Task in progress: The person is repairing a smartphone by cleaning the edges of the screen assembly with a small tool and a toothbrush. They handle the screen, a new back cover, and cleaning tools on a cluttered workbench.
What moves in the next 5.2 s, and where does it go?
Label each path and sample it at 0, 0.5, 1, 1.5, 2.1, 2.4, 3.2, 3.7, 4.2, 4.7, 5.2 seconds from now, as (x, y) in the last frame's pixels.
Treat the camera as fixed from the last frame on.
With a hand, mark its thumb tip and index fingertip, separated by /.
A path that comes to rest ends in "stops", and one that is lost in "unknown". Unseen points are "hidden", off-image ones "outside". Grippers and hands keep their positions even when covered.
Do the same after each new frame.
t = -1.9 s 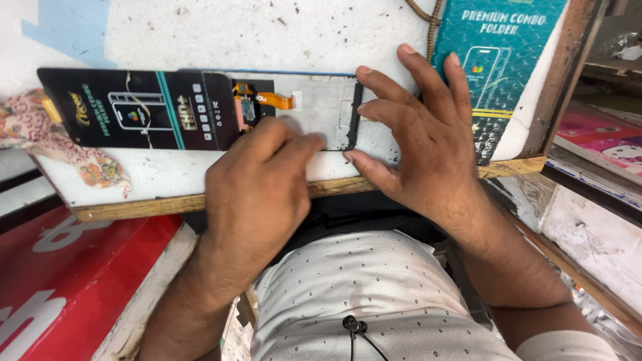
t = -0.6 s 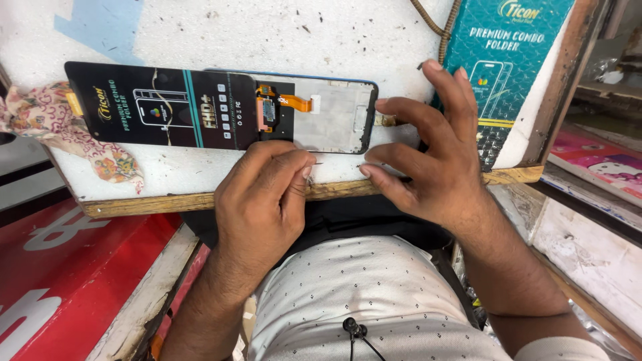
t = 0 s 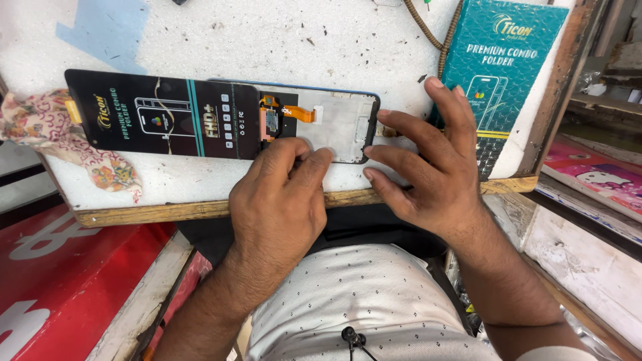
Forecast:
left hand: (316, 170)/(326, 151) (321, 168)/(330, 149) (316, 165)/(329, 146) (330, 175)/(342, 155) (326, 184)/(326, 178) (318, 189)/(312, 189) (326, 211)/(311, 203) (320, 203)/(319, 192) (324, 206)/(323, 195) (328, 208)/(327, 201) (337, 207)/(336, 197)
right hand: (364, 168)/(375, 153) (360, 172)/(361, 148) (362, 174)/(363, 148) (361, 172)/(364, 151) (365, 175)/(367, 150) (368, 183)/(365, 166) (396, 150)/(400, 126) (379, 169)/(387, 140) (303, 172)/(256, 84) (300, 170)/(291, 110) (320, 176)/(303, 108)

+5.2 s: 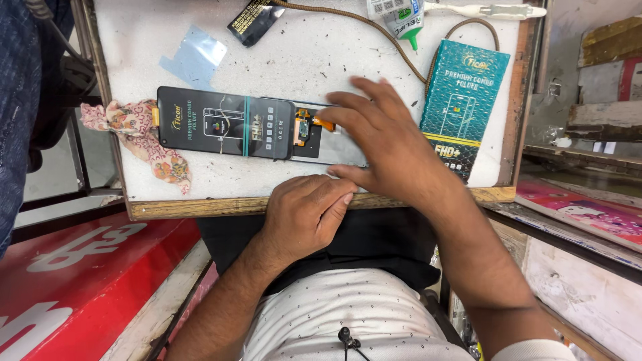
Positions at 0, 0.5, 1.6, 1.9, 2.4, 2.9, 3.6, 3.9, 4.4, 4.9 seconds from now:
left hand: (351, 197)/(350, 189) (345, 186)/(347, 172) (367, 157)/(368, 142) (365, 145)/(368, 129) (356, 186)/(356, 173) (335, 204)/(325, 199) (343, 175)/(340, 167) (370, 144)/(365, 131) (376, 130)/(369, 124) (380, 132)/(375, 122)
right hand: (334, 176)/(325, 115) (379, 179)/(393, 123) (366, 176)/(382, 120) (368, 177)/(383, 121) (371, 179)/(381, 123) (375, 172)/(381, 139) (369, 177)/(387, 123) (365, 174)/(384, 122) stops

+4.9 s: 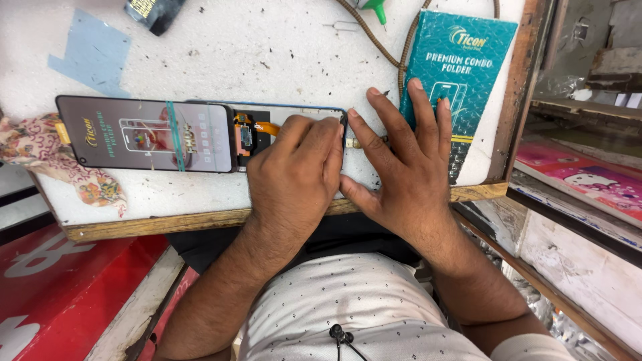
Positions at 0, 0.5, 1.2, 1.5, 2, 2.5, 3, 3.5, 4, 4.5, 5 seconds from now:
phone screen with printed protective film: (146, 134) (146, 134) (146, 134) (146, 134) (146, 134) (146, 134) (126, 159) (266, 93) (259, 91) (274, 95) (274, 95)
small thin metal scraping tool: hidden hidden hidden hidden hidden hidden (146, 244) (145, 242) (137, 221) (166, 207) (168, 197)
left hand: (343, 134)/(336, 123) (339, 135)/(332, 121) (336, 129)/(326, 121) (338, 130)/(329, 125) (313, 127)/(309, 132) (194, 214)/(185, 214) (158, 230)/(154, 221) (161, 233)/(157, 222) (148, 219)/(139, 206) (173, 176)/(162, 166) (179, 170)/(169, 162)
right hand: (332, 178)/(351, 117) (331, 177)/(351, 117) (331, 176)/(351, 117) (331, 176)/(347, 119) (337, 178)/(348, 120) (396, 178)/(390, 173) (172, 190)/(82, 141) (260, 164)/(270, 81) (253, 151)/(249, 88) (220, 230)/(204, 194) (225, 225)/(226, 200)

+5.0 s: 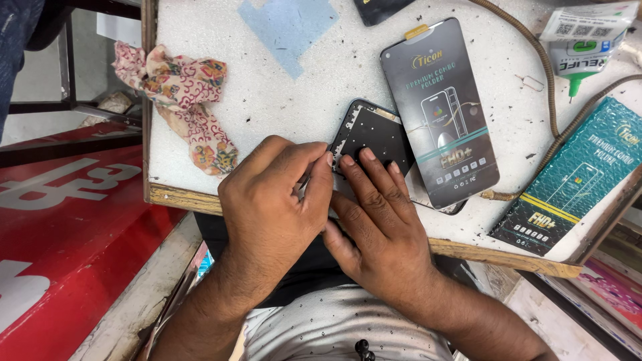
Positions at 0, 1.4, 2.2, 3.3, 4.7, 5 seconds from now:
small thin metal scraping tool: (303, 182) (308, 184) hidden (341, 160) hidden (342, 151)
left hand: (324, 157)/(320, 146) (325, 158)/(321, 148) (332, 170)/(331, 163) (331, 159)/(332, 145) (332, 175)/(340, 148) (334, 161)/(330, 152)

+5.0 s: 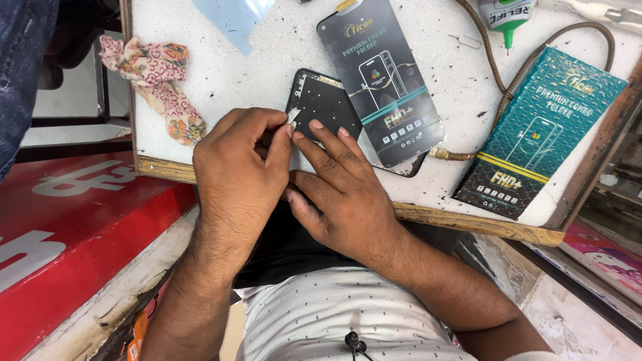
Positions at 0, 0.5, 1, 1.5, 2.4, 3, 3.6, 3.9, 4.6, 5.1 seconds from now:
left hand: (285, 127)/(281, 118) (282, 119)/(280, 118) (284, 129)/(283, 122) (278, 126)/(275, 115) (275, 112)/(270, 103) (278, 115)/(271, 107) (285, 111)/(278, 104) (289, 109)/(285, 100) (292, 104)/(289, 106) (290, 111)/(285, 115)

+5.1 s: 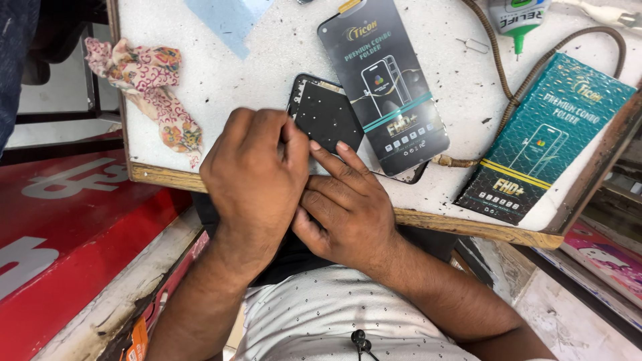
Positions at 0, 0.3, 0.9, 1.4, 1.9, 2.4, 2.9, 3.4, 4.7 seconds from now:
left hand: (290, 121)/(284, 126) (290, 116)/(283, 113) (256, 121)/(252, 102) (244, 129)/(246, 101) (262, 124)/(260, 109) (281, 102)/(281, 93) (272, 119)/(283, 102) (271, 119)/(282, 102) (282, 123)/(273, 129)

